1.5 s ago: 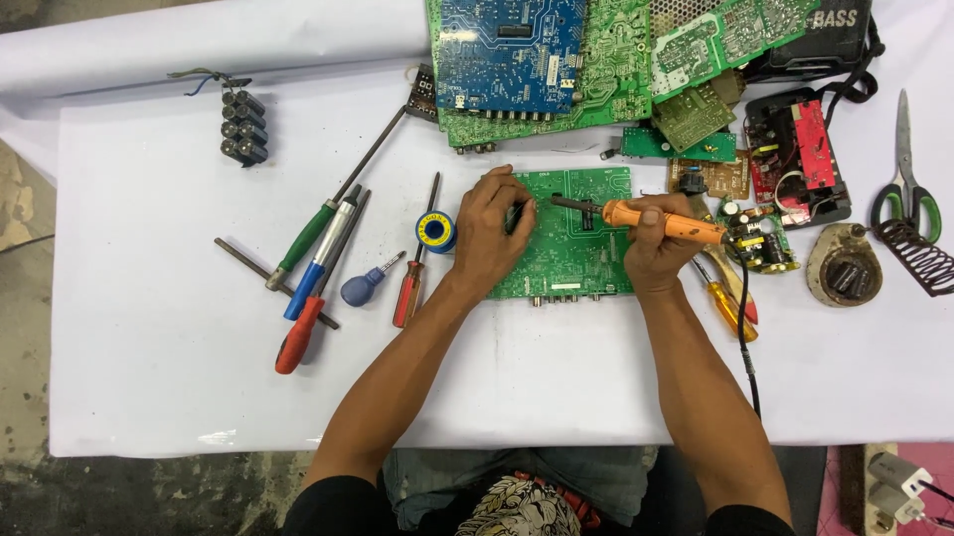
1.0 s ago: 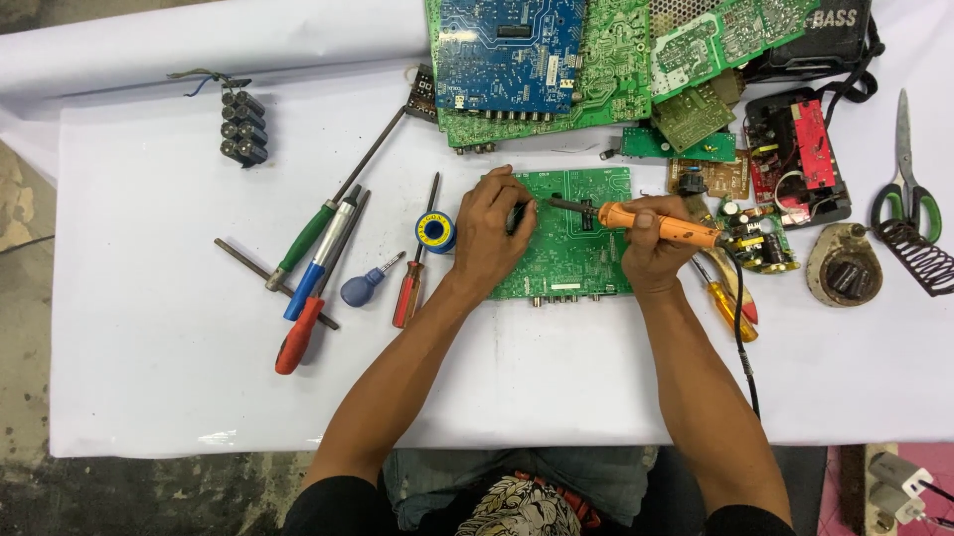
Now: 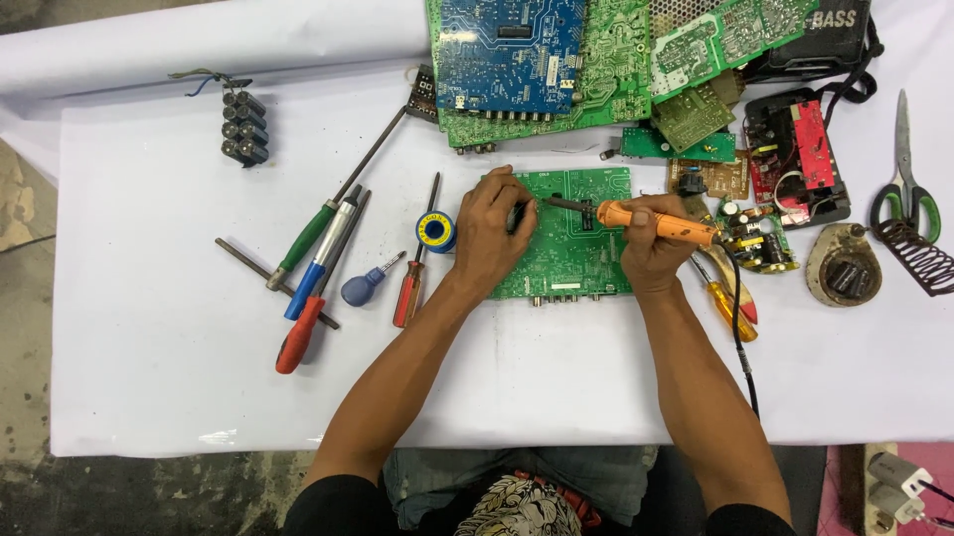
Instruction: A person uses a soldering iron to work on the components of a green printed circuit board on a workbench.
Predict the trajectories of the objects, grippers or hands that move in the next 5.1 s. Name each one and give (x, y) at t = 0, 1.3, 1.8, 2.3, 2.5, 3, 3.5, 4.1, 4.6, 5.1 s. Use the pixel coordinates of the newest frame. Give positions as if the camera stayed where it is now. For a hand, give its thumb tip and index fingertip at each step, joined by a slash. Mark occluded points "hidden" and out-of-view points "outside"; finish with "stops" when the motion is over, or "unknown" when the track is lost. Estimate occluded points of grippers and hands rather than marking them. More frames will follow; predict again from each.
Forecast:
orange soldering iron: (630, 219) (629, 220) (628, 220) (629, 220) (629, 219) (629, 221) (633, 217) (630, 210) (596, 189) (578, 201)
right hand: (640, 206)/(626, 199) (640, 206)/(625, 200) (638, 208)/(625, 201) (633, 209)/(623, 204) (637, 205)/(625, 200) (639, 204)/(626, 203) (642, 207)/(628, 200) (630, 215)/(625, 188) (568, 204)/(573, 184) (563, 207)/(558, 202)

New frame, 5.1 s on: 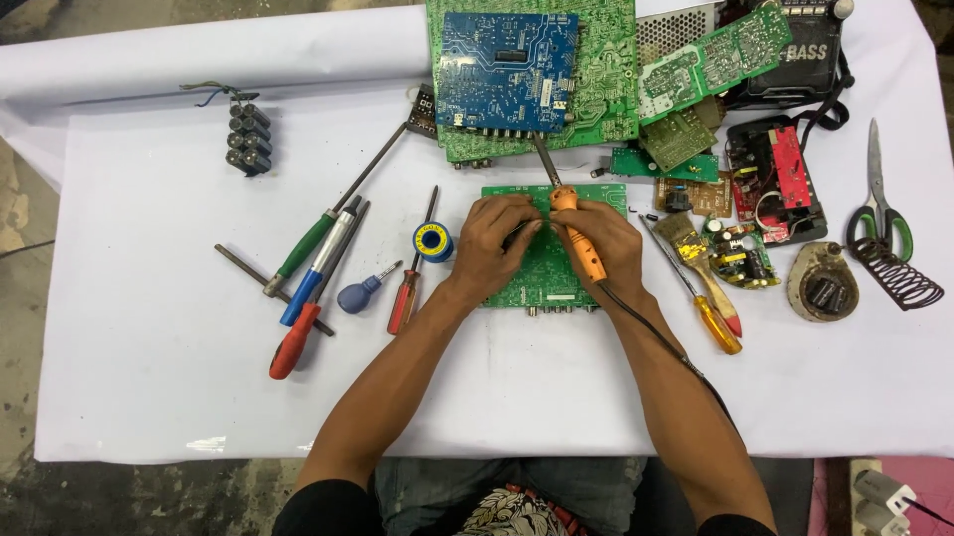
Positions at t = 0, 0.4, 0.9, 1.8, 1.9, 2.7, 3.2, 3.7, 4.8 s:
orange soldering iron: (569, 213) (573, 214) (587, 206) (648, 197) (646, 197) (658, 208) (670, 252) (675, 257) (621, 232)
thin solder wire: (543, 219) (543, 221) (545, 218) hidden hidden hidden hidden (568, 244) (576, 244)
left hand: (538, 220)/(538, 217) (538, 223)/(541, 220) (536, 222)/(537, 219) (557, 230)/(557, 231) (556, 230)/(559, 229) (561, 240)/(552, 248) (560, 246)/(549, 253) (560, 251)/(546, 256) (565, 252)/(558, 251)
right hand: (556, 219)/(551, 213) (554, 220)/(552, 215) (564, 214)/(566, 208) (649, 206)/(645, 180) (647, 205)/(644, 180) (666, 213)/(651, 189) (676, 254)/(658, 237) (685, 248)/(661, 246) (601, 247)/(600, 237)

